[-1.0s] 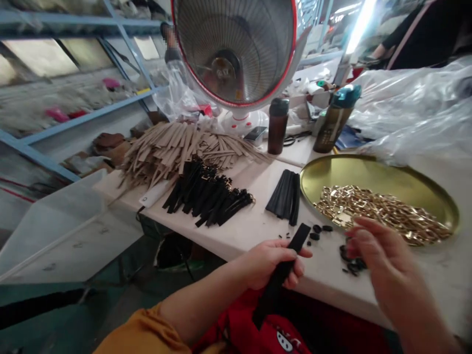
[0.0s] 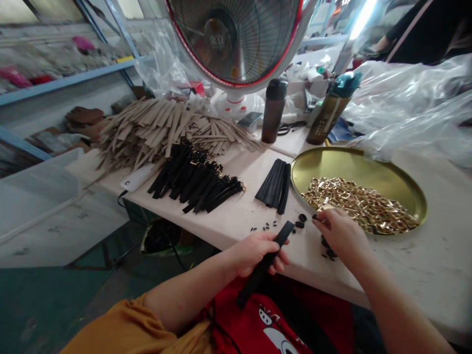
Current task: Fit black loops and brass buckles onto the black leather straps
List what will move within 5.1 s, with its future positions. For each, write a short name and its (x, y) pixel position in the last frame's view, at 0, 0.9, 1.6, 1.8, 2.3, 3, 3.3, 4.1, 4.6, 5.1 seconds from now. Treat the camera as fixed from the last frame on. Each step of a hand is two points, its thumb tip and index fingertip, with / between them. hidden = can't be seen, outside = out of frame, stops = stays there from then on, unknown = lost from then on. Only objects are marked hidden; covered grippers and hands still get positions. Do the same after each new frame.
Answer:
black leather strap: (265, 263) (283, 268) (284, 254) (280, 252) (281, 260) (287, 267) (289, 268) (290, 266) (283, 236) (267, 224)
small black loop: (315, 217) (308, 260) (304, 241) (286, 225) stops
small black loop: hidden hidden hidden hidden hidden hidden (340, 252) (298, 263) hidden hidden
left hand: (280, 248)/(289, 245) (287, 272)/(291, 282) (287, 255)/(286, 265) (284, 257)/(284, 267) (285, 262)/(283, 272) (289, 272)/(286, 283) (292, 272)/(291, 284) (296, 271)/(295, 281) (281, 238)/(284, 238) (265, 225)/(267, 234)
right hand: (311, 220)/(315, 222) (311, 263)/(308, 253) (314, 251)/(314, 238) (342, 255)/(342, 248) (343, 254)/(344, 250) (334, 259)/(331, 255) (337, 258)/(333, 245) (302, 268)/(303, 257) (302, 229)/(298, 223) (309, 186)/(312, 190)

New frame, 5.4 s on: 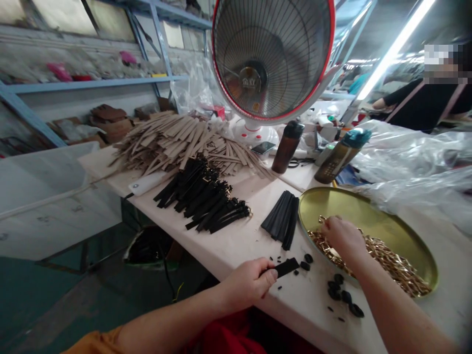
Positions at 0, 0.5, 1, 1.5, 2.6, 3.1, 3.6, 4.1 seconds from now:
black leather strap: (280, 270) (291, 278) (293, 291) (287, 307) (300, 317) (307, 323) (302, 298) (281, 269)
brass buckle: (322, 219) (312, 284) (307, 298) (309, 305) (295, 320) (295, 319) hidden hidden
left hand: (277, 273)/(278, 278) (296, 286)/(295, 289) (304, 306)/(295, 300) (290, 312)/(292, 317) (299, 324)/(291, 327) (301, 330)/(291, 332) (304, 303)/(288, 305) (287, 276)/(279, 282)
right hand: (323, 224)/(324, 228) (315, 294)/(309, 273) (315, 302)/(310, 288) (313, 309)/(304, 288) (306, 313)/(300, 317) (302, 322)/(302, 321) (305, 303)/(299, 309) (346, 276)/(342, 274)

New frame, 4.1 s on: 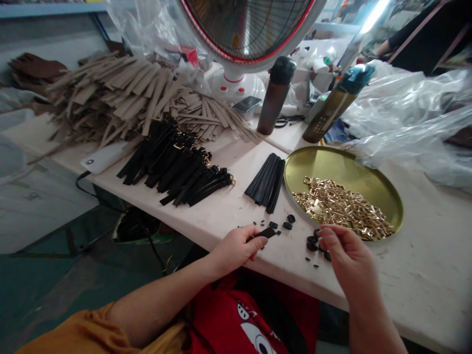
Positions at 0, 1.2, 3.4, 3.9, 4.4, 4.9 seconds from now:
black leather strap: (261, 235) (288, 265) (272, 279) (274, 275) (274, 289) (277, 305)
small black loop: (318, 233) (316, 278) hidden hidden hidden hidden
brass buckle: hidden hidden hidden (300, 280) (296, 298) (302, 316)
left hand: (267, 241)/(260, 248) (299, 277)/(295, 279) (281, 296)/(270, 278) (284, 298)/(278, 272) (274, 302)/(276, 293) (279, 318)/(278, 322)
right hand: (326, 234)/(322, 231) (315, 272)/(310, 271) unknown

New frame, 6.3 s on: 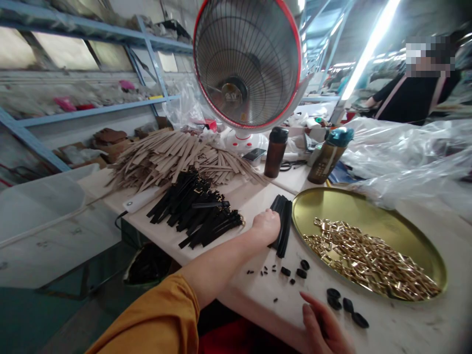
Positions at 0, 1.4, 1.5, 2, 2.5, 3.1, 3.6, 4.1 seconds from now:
black leather strap: hidden (270, 324) (271, 325) (271, 353) (294, 337) (304, 351) (301, 338) outside
small black loop: (333, 294) (333, 294) (336, 297) (329, 314) (313, 332) outside hidden hidden
left hand: (276, 224)/(275, 220) (286, 315)/(295, 311) (285, 315)/(295, 312) (289, 338)/(302, 336) (297, 345)/outside outside (298, 343)/outside outside
right hand: (305, 311)/(301, 297) (342, 297)/(342, 292) (336, 293)/(337, 290) (328, 314)/(336, 321) (319, 336)/(319, 321) outside/(317, 348) (323, 341)/(312, 329) outside

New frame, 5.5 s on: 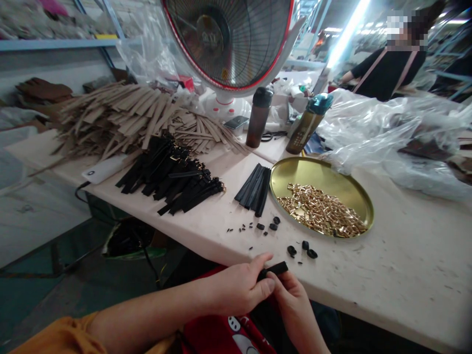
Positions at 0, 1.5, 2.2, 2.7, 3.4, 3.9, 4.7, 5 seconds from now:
black leather strap: (268, 272) (253, 253) (259, 257) (259, 267) (271, 267) (272, 270) (253, 229) (251, 229)
brass buckle: hidden (265, 265) (274, 250) (261, 264) (265, 268) (262, 269) hidden hidden
left hand: (273, 281)/(274, 256) (265, 264)/(260, 268) (259, 260)/(260, 268) (259, 271)/(261, 271) (267, 273)/(264, 282) (269, 276)/(261, 284) (255, 231)/(251, 239) (252, 232)/(250, 239)
right hand: (269, 275)/(263, 273) (264, 269)/(267, 252) (275, 255)/(275, 244) (264, 266)/(262, 256) (274, 264)/(269, 267) (269, 272)/(269, 269) (295, 222)/(295, 220) (275, 218)/(271, 215)

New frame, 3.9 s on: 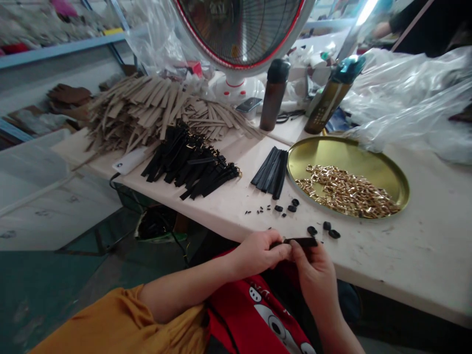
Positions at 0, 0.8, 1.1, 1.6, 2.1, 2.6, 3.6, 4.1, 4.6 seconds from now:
black leather strap: (294, 243) (272, 207) (270, 207) (280, 217) (275, 239) (287, 239) (276, 252) (277, 261) (265, 279)
small black loop: (295, 203) (295, 203) (295, 200) (296, 214) (286, 239) hidden hidden hidden hidden
brass buckle: (283, 242) hidden hidden hidden hidden (277, 238) (295, 249) (299, 259) (304, 257)
left hand: (291, 247)/(283, 255) (275, 209)/(271, 217) (271, 210)/(269, 217) (281, 219)/(281, 227) (275, 244)/(275, 250) (278, 243)/(284, 230) (278, 257)/(274, 252) (280, 270)/(279, 266) (283, 264)/(283, 273)
right hand: (291, 244)/(290, 243) (316, 200)/(315, 199) (293, 198)/(289, 196) (298, 215)/(298, 215) (290, 240)/(291, 237) (287, 240)/(285, 237) (293, 249)/(287, 252) (294, 263)/(286, 258) (300, 259)/(293, 258)

